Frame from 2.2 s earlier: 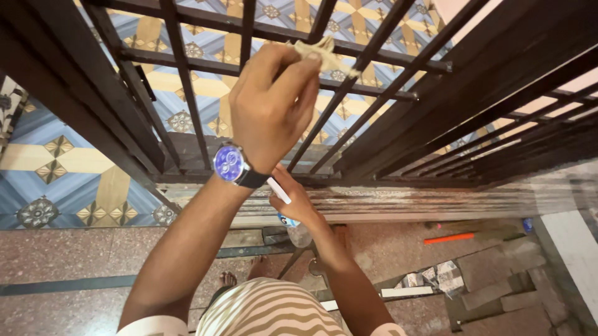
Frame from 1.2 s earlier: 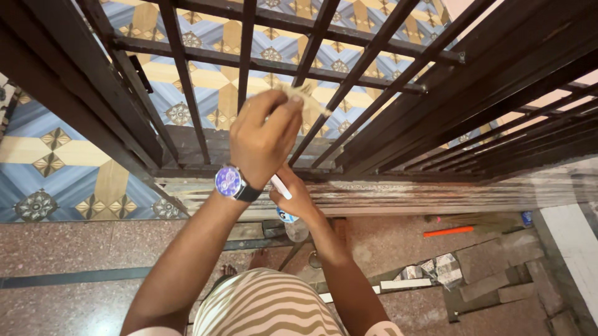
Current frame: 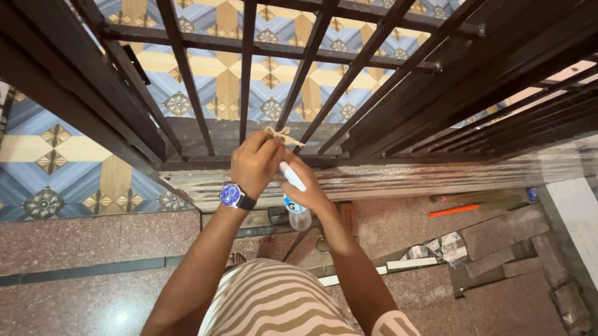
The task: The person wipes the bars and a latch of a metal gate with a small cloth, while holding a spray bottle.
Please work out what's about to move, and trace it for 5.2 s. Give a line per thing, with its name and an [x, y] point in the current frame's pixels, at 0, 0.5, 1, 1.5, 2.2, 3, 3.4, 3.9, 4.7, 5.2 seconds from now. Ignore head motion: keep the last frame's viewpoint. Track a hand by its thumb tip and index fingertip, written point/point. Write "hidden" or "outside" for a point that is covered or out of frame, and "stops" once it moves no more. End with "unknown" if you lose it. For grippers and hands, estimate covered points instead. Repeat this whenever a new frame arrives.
small beige cloth: [280, 136] [277, 143] [274, 148] [264, 144] [274, 157] [270, 150] [279, 140] [285, 132] [298, 110] [308, 87]
clear spray bottle with white and blue nozzle: [295, 203] [312, 195] [312, 195] [312, 197] [313, 198] [312, 199] [312, 199] [314, 200] [314, 204] [314, 214]
left hand: [281, 145]/[280, 140] [278, 152]/[277, 146] [272, 156]/[272, 152] [263, 146]/[268, 137] [272, 162]/[276, 155] [273, 152]/[275, 142] [277, 147]/[276, 138] [286, 143]/[282, 132] [297, 125]/[296, 111] [306, 101]/[306, 92]
right hand: [283, 183]/[280, 152] [305, 172]/[307, 144] [306, 171]/[305, 143] [306, 172]/[305, 144] [306, 175]/[305, 146] [304, 178]/[302, 148] [302, 177]/[302, 148] [303, 177]/[304, 148] [293, 175]/[298, 153] [294, 176]/[300, 152]

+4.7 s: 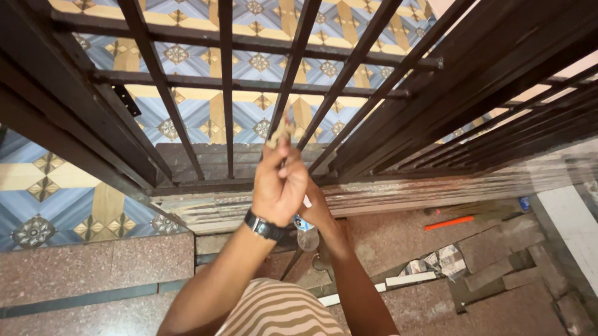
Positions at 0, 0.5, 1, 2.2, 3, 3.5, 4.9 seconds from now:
small beige cloth: [283, 133] [291, 113] [293, 125] [284, 96] [308, 60] [306, 52] [294, 97]
left hand: [283, 148]/[281, 135] [290, 126]/[289, 117] [293, 131]/[290, 116] [283, 99]/[289, 91] [301, 57]/[300, 49] [301, 38]/[294, 42] [271, 104]/[287, 85]

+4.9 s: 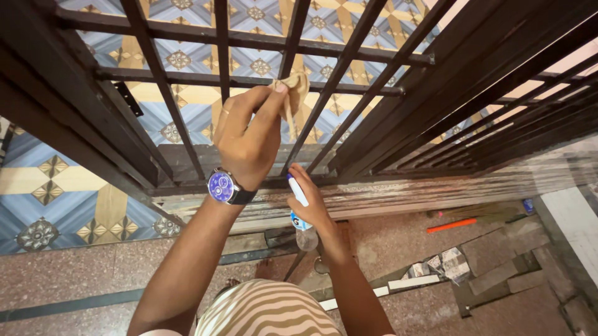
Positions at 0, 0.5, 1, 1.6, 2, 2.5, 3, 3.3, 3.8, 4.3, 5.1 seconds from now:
small beige cloth: [293, 91] [284, 122] [282, 128] [268, 165] [265, 175] [271, 175] [281, 178] [282, 176] [279, 173] [270, 169] [274, 175]
left hand: [271, 99]/[286, 79] [273, 129]/[279, 118] [273, 140]/[277, 129] [265, 172]/[267, 166] [261, 182]/[263, 177] [269, 187]/[277, 173] [272, 186]/[279, 169] [275, 182]/[279, 167] [271, 181]/[274, 166] [269, 183]/[268, 168] [267, 189]/[272, 170]

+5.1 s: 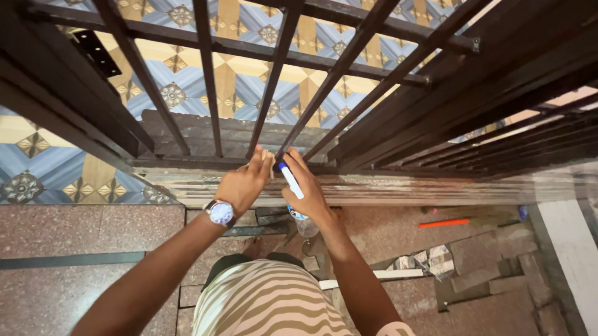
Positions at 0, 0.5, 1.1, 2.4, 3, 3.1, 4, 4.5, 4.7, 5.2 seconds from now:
small beige cloth: [268, 159] [260, 162] [261, 106] [292, 85] [305, 46] [295, 24] [359, 42] [358, 40] outside outside
left hand: [258, 173]/[266, 153] [264, 181]/[268, 160] [255, 110]/[258, 103] [295, 104]/[296, 87] [295, 69]/[305, 52] [303, 69]/[313, 43] [345, 33]/[351, 23] [347, 50]/[351, 39] outside [360, 19]/[365, 9]

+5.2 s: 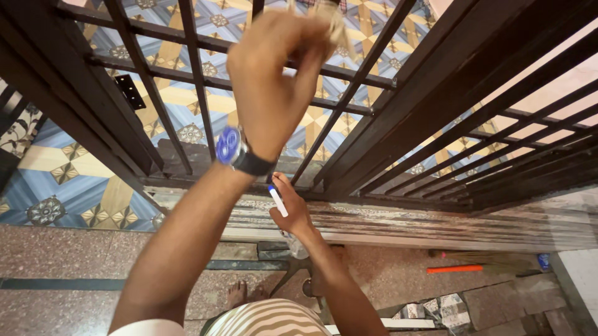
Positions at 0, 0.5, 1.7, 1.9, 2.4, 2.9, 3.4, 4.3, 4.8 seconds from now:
small beige cloth: [329, 22] [320, 56] [296, 105] [296, 120] [288, 138] [280, 158] [276, 168] [268, 175] [258, 171]
clear spray bottle with white and blue nozzle: [289, 230] [289, 229] [287, 225] [285, 227] [282, 226] [284, 225] [283, 230] [298, 225] [301, 225]
left hand: [319, 42]/[319, 33] [307, 72]/[309, 65] [290, 112]/[285, 103] [285, 120]/[281, 110] [278, 138]/[276, 128] [273, 155]/[271, 148] [268, 168]/[267, 161] [265, 178]/[265, 168] [260, 176]/[266, 165]
right hand: [275, 207]/[274, 176] [274, 206]/[272, 174] [275, 202]/[272, 168] [274, 201]/[271, 168] [273, 202]/[274, 167] [275, 201]/[276, 168] [278, 213]/[277, 176] [296, 200]/[300, 168] [297, 204]/[299, 170]

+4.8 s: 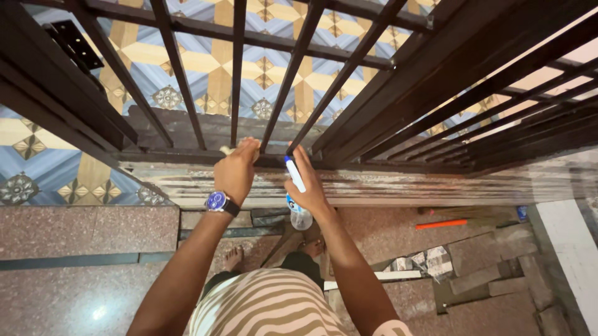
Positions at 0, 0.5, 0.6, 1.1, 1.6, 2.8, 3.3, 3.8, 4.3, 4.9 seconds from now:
small beige cloth: [249, 147] [249, 145] [249, 149] [263, 162] [264, 153] [276, 136] [293, 116] [309, 94] [319, 71] [280, 57]
left hand: [251, 151]/[258, 140] [256, 151]/[259, 146] [249, 157]/[258, 150] [254, 162]/[257, 157] [253, 150]/[259, 149] [264, 133]/[269, 131] [271, 116]/[276, 111] [278, 97]/[281, 92] [321, 85]/[316, 84] [313, 78]/[312, 93]

